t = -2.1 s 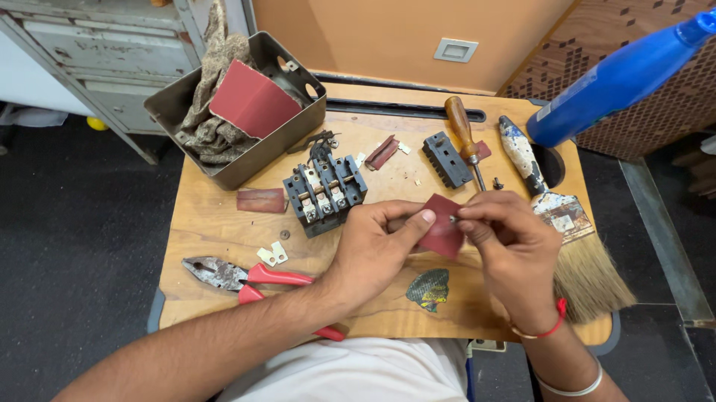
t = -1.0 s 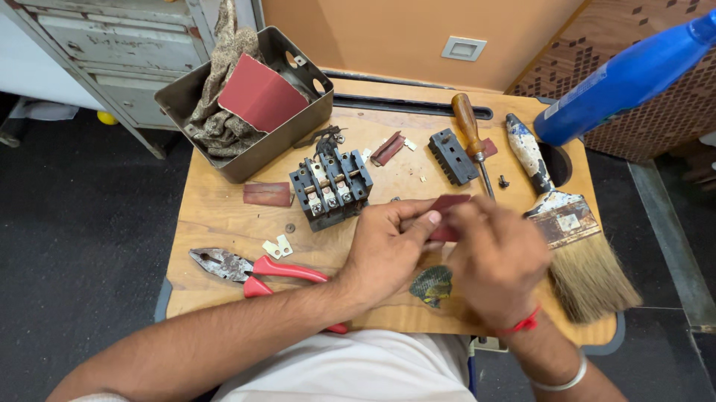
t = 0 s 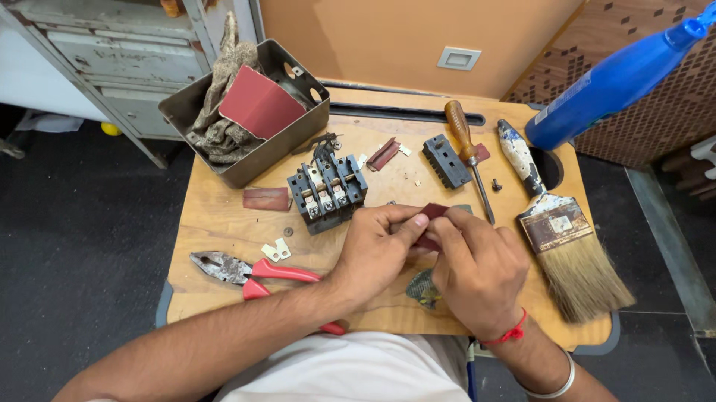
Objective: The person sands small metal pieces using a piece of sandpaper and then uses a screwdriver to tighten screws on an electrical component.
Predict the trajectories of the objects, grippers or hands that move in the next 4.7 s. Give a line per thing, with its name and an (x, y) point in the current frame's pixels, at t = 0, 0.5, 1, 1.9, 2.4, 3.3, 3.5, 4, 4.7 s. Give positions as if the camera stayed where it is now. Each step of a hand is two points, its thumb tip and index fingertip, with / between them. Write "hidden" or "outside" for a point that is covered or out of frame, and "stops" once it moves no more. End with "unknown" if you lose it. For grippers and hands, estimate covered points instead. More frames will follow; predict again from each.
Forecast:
small square of red sandpaper: (431, 222) (438, 214) (433, 213) (440, 242) (413, 237) (415, 242) (416, 241) (477, 210) (431, 216)
small metal screw: hidden hidden hidden (486, 220) (486, 228) (427, 199) (425, 201) (431, 204) (427, 209)
left hand: (424, 219)/(439, 218) (426, 218)/(439, 213) (423, 213)/(437, 214) (425, 230)/(430, 222) (434, 233)/(439, 202) (414, 207)/(427, 204) (417, 209)/(428, 205) (424, 216)/(430, 202) (419, 220)/(428, 208)
right hand: (453, 237)/(444, 216) (456, 230)/(443, 219) (450, 229)/(438, 217) (493, 213)/(485, 209) (495, 228)/(476, 232) (412, 233)/(431, 204) (422, 234)/(431, 217) (481, 204)/(502, 202) (431, 276)/(435, 232)

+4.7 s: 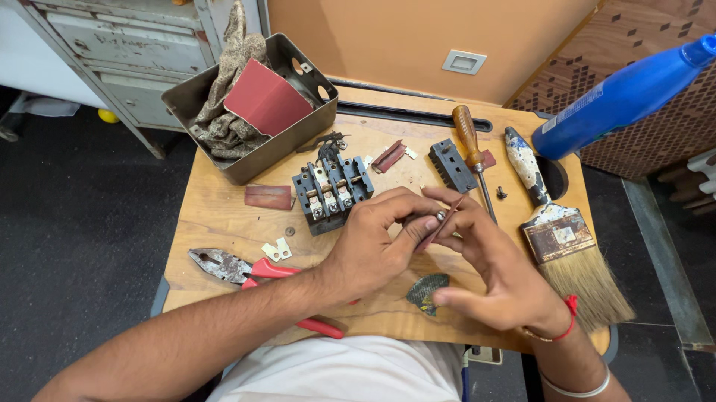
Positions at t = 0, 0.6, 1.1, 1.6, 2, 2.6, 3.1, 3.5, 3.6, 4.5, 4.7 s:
small square of red sandpaper: (443, 223) (464, 255) (431, 236) (433, 252) (444, 241) (448, 241) (451, 236) (481, 227) (497, 249) (482, 281) (478, 280)
small metal screw: (440, 216) (441, 223) (441, 225) (441, 228) (441, 230) (444, 232) (446, 233) (447, 234) (445, 224) stops
left hand: (432, 226)/(441, 215) (429, 226)/(436, 220) (420, 224)/(435, 215) (428, 229)/(438, 222) (428, 233)/(439, 224) (433, 243)/(438, 232) (432, 238)/(439, 228) (435, 240)/(438, 228) (434, 232)/(436, 220) (432, 212)/(423, 245) (430, 213)/(425, 245)
right hand: (441, 284)/(447, 240) (477, 237)/(461, 215) (470, 171)/(482, 162) (464, 203)/(481, 197) (471, 199)/(489, 192) (476, 197)/(499, 200) (473, 194)/(495, 198) (498, 171)/(523, 170) (506, 183)/(514, 174) (455, 219)/(443, 225) (451, 222)/(439, 231)

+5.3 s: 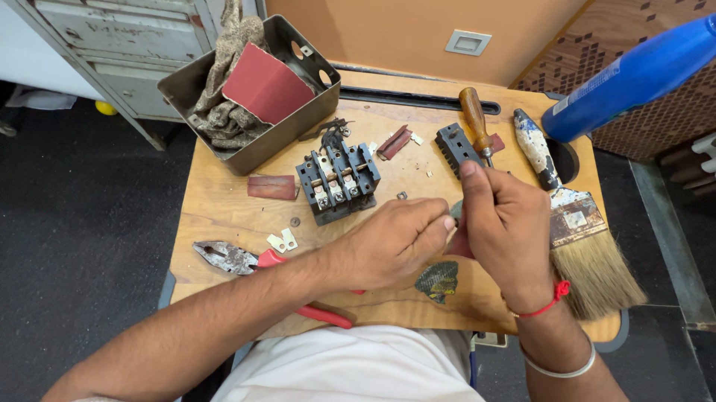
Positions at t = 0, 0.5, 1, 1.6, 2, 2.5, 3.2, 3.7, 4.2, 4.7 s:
small square of red sandpaper: (460, 238) (455, 251) (494, 237) (459, 252) (460, 247) (467, 256) (459, 247) (458, 253) (513, 274) (491, 264)
small metal screw: hidden hidden (454, 226) (453, 224) (453, 223) (453, 221) (453, 219) (454, 218) (457, 221) (458, 208)
left hand: (450, 224)/(432, 233) (452, 235)/(438, 239) (450, 234)/(432, 233) (439, 258)/(431, 244) (428, 258)/(430, 240) (432, 237)/(433, 224) (452, 245)/(436, 236) (448, 233)/(440, 224) (445, 231)/(435, 225) (446, 208)/(445, 235)
right hand: (470, 165)/(462, 211) (459, 183)/(459, 223) (504, 161)/(492, 218) (455, 189)/(459, 227) (453, 180)/(458, 219) (459, 184)/(463, 230) (475, 183)/(467, 223) (467, 180)/(464, 227) (481, 204)/(471, 225) (460, 214)/(463, 206)

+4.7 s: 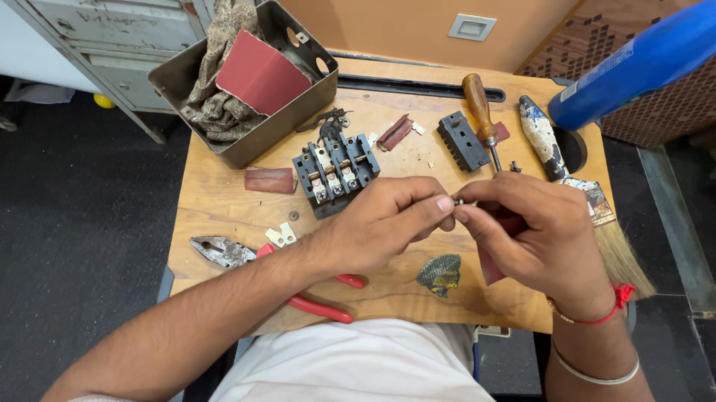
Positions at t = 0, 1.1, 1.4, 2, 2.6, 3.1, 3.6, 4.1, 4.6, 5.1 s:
small square of red sandpaper: (493, 259) (451, 240) (457, 249) (467, 248) (471, 248) (473, 246) (448, 205) (511, 272) (503, 259) (472, 246)
small metal screw: (460, 202) (453, 208) (452, 210) hidden hidden (457, 236) (483, 270) (463, 222) (465, 209) (464, 218)
left hand: (446, 202)/(446, 229) (447, 219)/(431, 227) (450, 232)/(439, 223) (445, 242)/(434, 227) (431, 250)/(444, 230) (424, 255)/(440, 234) (446, 281)/(453, 267) (452, 238)/(458, 216) (446, 212)/(456, 218) (450, 223)/(455, 222)
right hand: (461, 208)/(465, 199) (465, 170)/(473, 198) (461, 175)/(469, 199) (475, 177)/(477, 203) (462, 179)/(467, 201) (456, 176)/(461, 199) (446, 164)/(453, 185) (473, 235)/(468, 220) (470, 219)/(474, 202) (486, 185)/(473, 199)

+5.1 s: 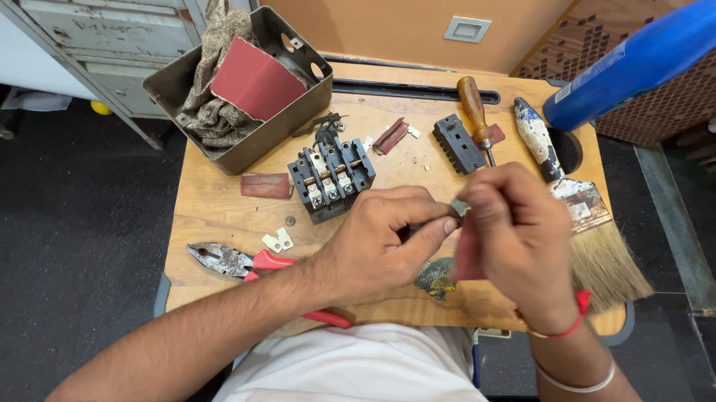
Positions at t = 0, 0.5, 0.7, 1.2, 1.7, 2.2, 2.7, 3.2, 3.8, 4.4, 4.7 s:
small square of red sandpaper: (468, 249) (479, 234) (481, 233) (463, 249) (505, 209) (509, 244) (465, 244) (476, 233) (466, 249) (507, 213) (481, 228)
small metal screw: (460, 221) (466, 240) (467, 244) (468, 245) (469, 247) (465, 218) (465, 227) (465, 237) (468, 234) (470, 232) (470, 242)
left hand: (446, 227)/(451, 225) (450, 248)/(463, 235) (452, 255)/(463, 243) (444, 236)/(454, 227) (452, 252)/(465, 238) (444, 228)/(448, 222) (450, 235)/(452, 230) (451, 239)/(455, 232) (450, 235)/(455, 225) (454, 235)/(459, 233) (458, 250)/(464, 240)
right hand: (481, 187)/(469, 202) (490, 165)/(493, 162) (481, 177)/(485, 172) (483, 177)/(491, 173) (522, 122)/(517, 137) (464, 228)/(471, 212) (468, 190)/(478, 183) (484, 161)/(498, 168) (488, 182)/(502, 187) (526, 145)/(535, 155) (482, 170)/(494, 173)

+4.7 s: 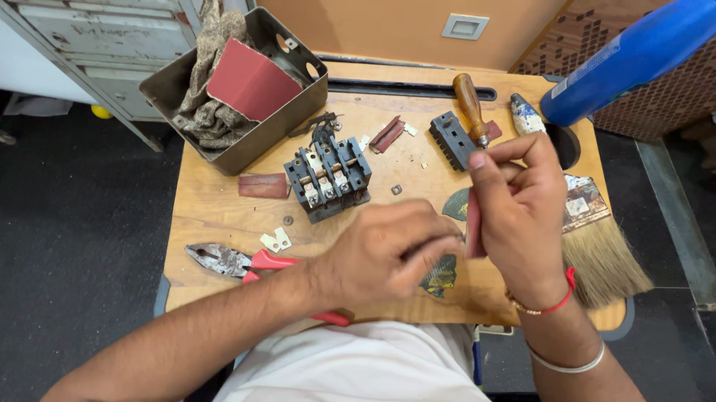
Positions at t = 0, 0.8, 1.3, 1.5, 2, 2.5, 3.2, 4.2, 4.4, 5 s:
small square of red sandpaper: (473, 226) (458, 237) (470, 229) (473, 221) (471, 242) (466, 215) (506, 247) (466, 234) (457, 232) (459, 232)
small metal screw: (462, 239) (458, 238) (455, 238) (459, 240) (466, 244) (473, 249) (459, 215) (457, 234) hidden hidden
left hand: (450, 248)/(455, 238) (440, 237)/(444, 228) (443, 245)/(449, 234) (446, 252)/(453, 241) (443, 246)/(454, 229) (450, 254)/(462, 237) (440, 220)/(451, 202) (447, 236)/(456, 235) (445, 231)/(452, 227) (446, 242)/(444, 243)
right hand: (474, 167)/(486, 170) (468, 180)/(488, 181) (486, 158)/(508, 163) (486, 158)/(506, 164) (478, 168)/(490, 179) (457, 161)/(459, 169) (460, 222)/(480, 213) (475, 174)/(487, 172) (470, 176)/(485, 175) (481, 162)/(498, 166)

